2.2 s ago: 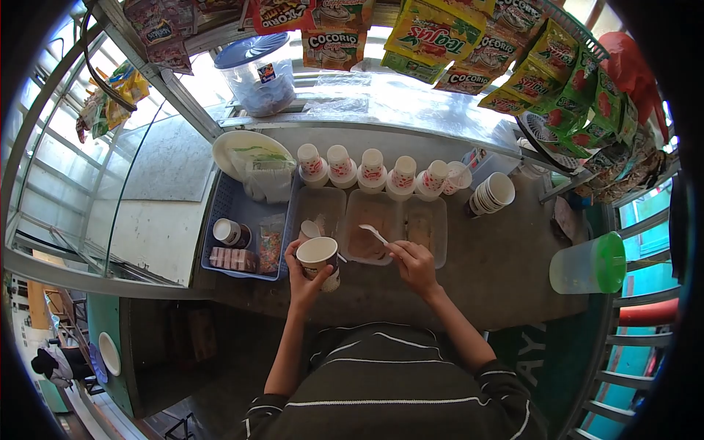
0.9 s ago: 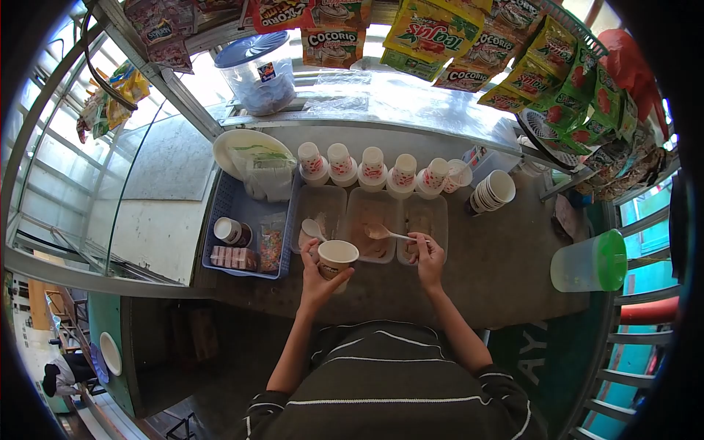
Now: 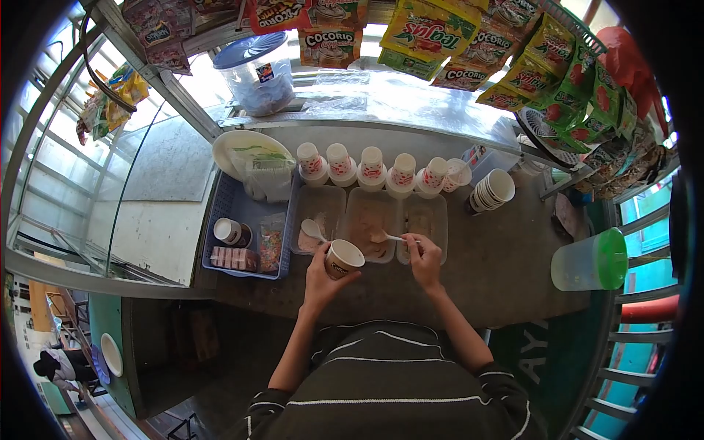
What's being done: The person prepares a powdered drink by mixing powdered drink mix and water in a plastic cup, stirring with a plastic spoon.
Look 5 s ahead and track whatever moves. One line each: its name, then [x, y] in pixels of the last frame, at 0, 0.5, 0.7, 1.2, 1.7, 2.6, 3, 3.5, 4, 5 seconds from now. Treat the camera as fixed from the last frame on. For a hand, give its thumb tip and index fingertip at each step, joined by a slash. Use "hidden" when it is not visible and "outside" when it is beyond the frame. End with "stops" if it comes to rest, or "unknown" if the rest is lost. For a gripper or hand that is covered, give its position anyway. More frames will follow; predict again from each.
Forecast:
printed paper cup: [343, 260] [345, 262] [347, 262] [342, 260] [344, 259] [338, 256] [342, 257] [336, 256] [367, 263] [515, 274]
white plastic spoon: [391, 238] [390, 234] [372, 261] [387, 238] [370, 253] [389, 234] [379, 239] [389, 238] [384, 269] [537, 269]
left hand: [359, 275]/[330, 241] [355, 272]/[331, 245] [358, 274]/[336, 246] [356, 272]/[328, 244] [357, 272]/[329, 243] [352, 265]/[321, 241] [359, 268]/[326, 242] [353, 265]/[321, 242] [379, 280]/[356, 245] [518, 288]/[518, 251]
right hand: [411, 236]/[406, 236] [423, 234]/[412, 234] [405, 247]/[395, 251] [408, 235]/[401, 237] [413, 241]/[401, 243] [423, 231]/[412, 233] [409, 237]/[398, 240] [413, 233]/[406, 235] [405, 278]/[401, 274] [540, 290]/[545, 282]

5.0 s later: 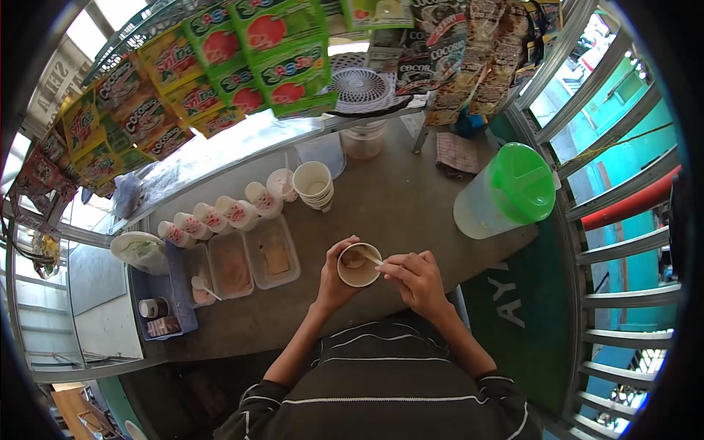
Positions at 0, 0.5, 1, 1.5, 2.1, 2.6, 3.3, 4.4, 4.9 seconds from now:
printed paper cup: [359, 265] [286, 275] [211, 324] [204, 309] [213, 294] [214, 299] [216, 299] [228, 305] [317, 277]
white plastic spoon: [367, 257] [309, 246] [238, 256] [237, 265] [236, 262] [242, 264] [237, 266] [224, 311] [340, 277]
left hand: [376, 277]/[347, 242] [309, 278]/[269, 263] [225, 323]/[196, 318] [217, 309]/[192, 302] [225, 300]/[200, 285] [227, 305]/[201, 290] [229, 306]/[202, 291] [243, 311]/[217, 293] [336, 291]/[307, 261]
right hand: [386, 278]/[383, 268] [346, 240]/[340, 243] [247, 249]/[248, 247] [248, 258]/[250, 258] [250, 251]/[250, 254] [254, 250]/[254, 254] [249, 258]/[251, 258] [241, 315]/[240, 312] [335, 277]/[347, 247]

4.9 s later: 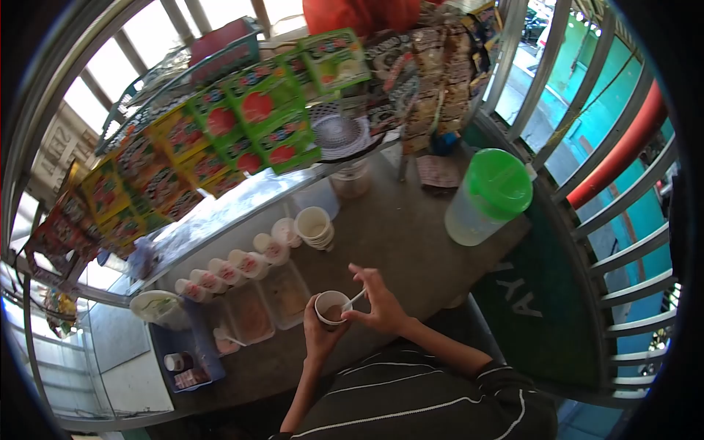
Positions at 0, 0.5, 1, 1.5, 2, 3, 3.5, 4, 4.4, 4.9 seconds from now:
printed paper cup: [331, 308] [413, 271] [423, 259] [416, 262] [416, 264] [417, 262] [427, 255] [423, 258] [419, 262] [429, 251]
white plastic spoon: [351, 301] [436, 265] [443, 260] [438, 263] [436, 266] [436, 264] [445, 257] [441, 261] [439, 265] [448, 257]
clear pitcher with green lid: [488, 197] [488, 196] [483, 200] [462, 217] [460, 220] [463, 216] [471, 211] [467, 213] [464, 218] [474, 207]
left hand: [351, 317]/[320, 295] [427, 284]/[402, 253] [435, 276]/[419, 239] [429, 280]/[414, 243] [428, 282]/[410, 245] [431, 279]/[412, 243] [438, 271]/[422, 234] [433, 274]/[418, 238] [431, 278]/[415, 241] [439, 269]/[420, 231]
right hand: [347, 302]/[352, 274] [537, 179]/[516, 171] [515, 166]/[493, 156] [483, 180]/[459, 171] [483, 183]/[457, 176] [484, 180]/[459, 173] [497, 174]/[471, 168] [491, 179]/[465, 169] [486, 186]/[460, 175] [501, 174]/[475, 165]

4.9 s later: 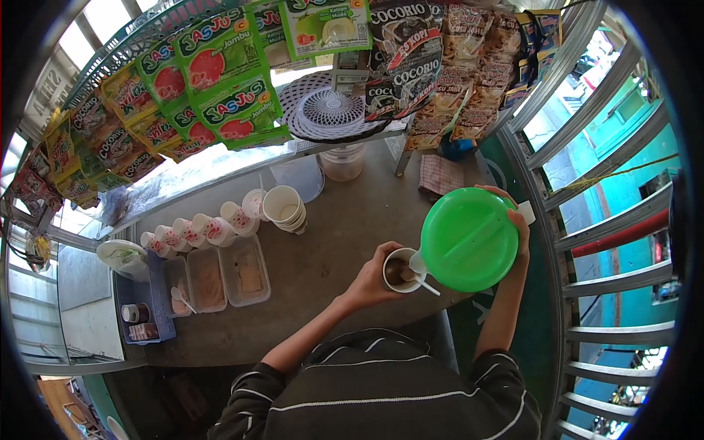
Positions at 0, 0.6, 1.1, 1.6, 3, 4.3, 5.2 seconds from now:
printed paper cup: [403, 271] [378, 268] [351, 283] [355, 286] [352, 283] [343, 281] [339, 273]
white plastic spoon: [422, 283] [390, 281] [356, 291] [357, 292] [357, 288] [349, 274] [342, 275]
clear pitcher with green lid: [469, 240] [489, 222] stops
left hand: [409, 293]/[399, 244] [381, 291]/[373, 247] [352, 302]/[339, 262] [355, 307]/[343, 266] [361, 299]/[346, 263] [357, 296]/[340, 260] [359, 286]/[325, 252]
right hand: [512, 212]/[485, 189] [542, 213]/[524, 201] [359, 295]/[361, 288] [358, 291]/[359, 292] [356, 293]/[361, 294] [356, 296]/[361, 292] [345, 305]/[353, 301]

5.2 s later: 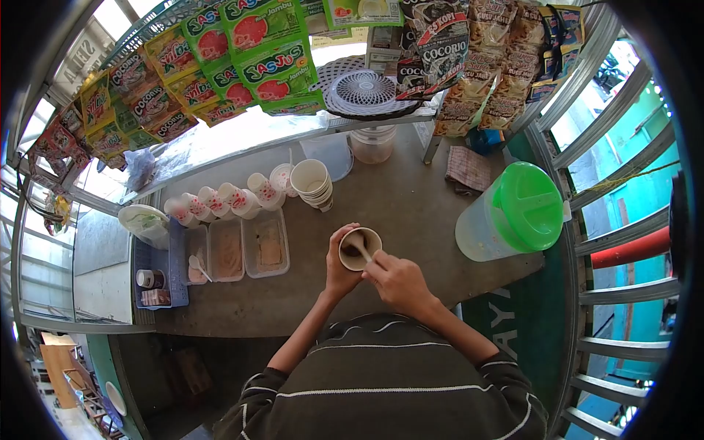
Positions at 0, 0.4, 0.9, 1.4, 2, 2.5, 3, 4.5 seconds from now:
white plastic spoon: [363, 249] [366, 247] [359, 259] [364, 254] [362, 267] [370, 252] [362, 267] [372, 257]
left hand: [379, 263]/[348, 226] [377, 257]/[349, 225] [376, 263]/[351, 228] [373, 277]/[360, 235] [378, 275]/[365, 236] [378, 273]/[365, 234] [378, 272]/[364, 234] [376, 266]/[362, 233]
right hand: [363, 280]/[372, 277] [368, 273]/[377, 270] [370, 282]/[376, 277] [371, 276]/[377, 272] [367, 288]/[374, 283] [367, 274]/[376, 271] [363, 278]/[371, 278] [379, 257]/[384, 266]

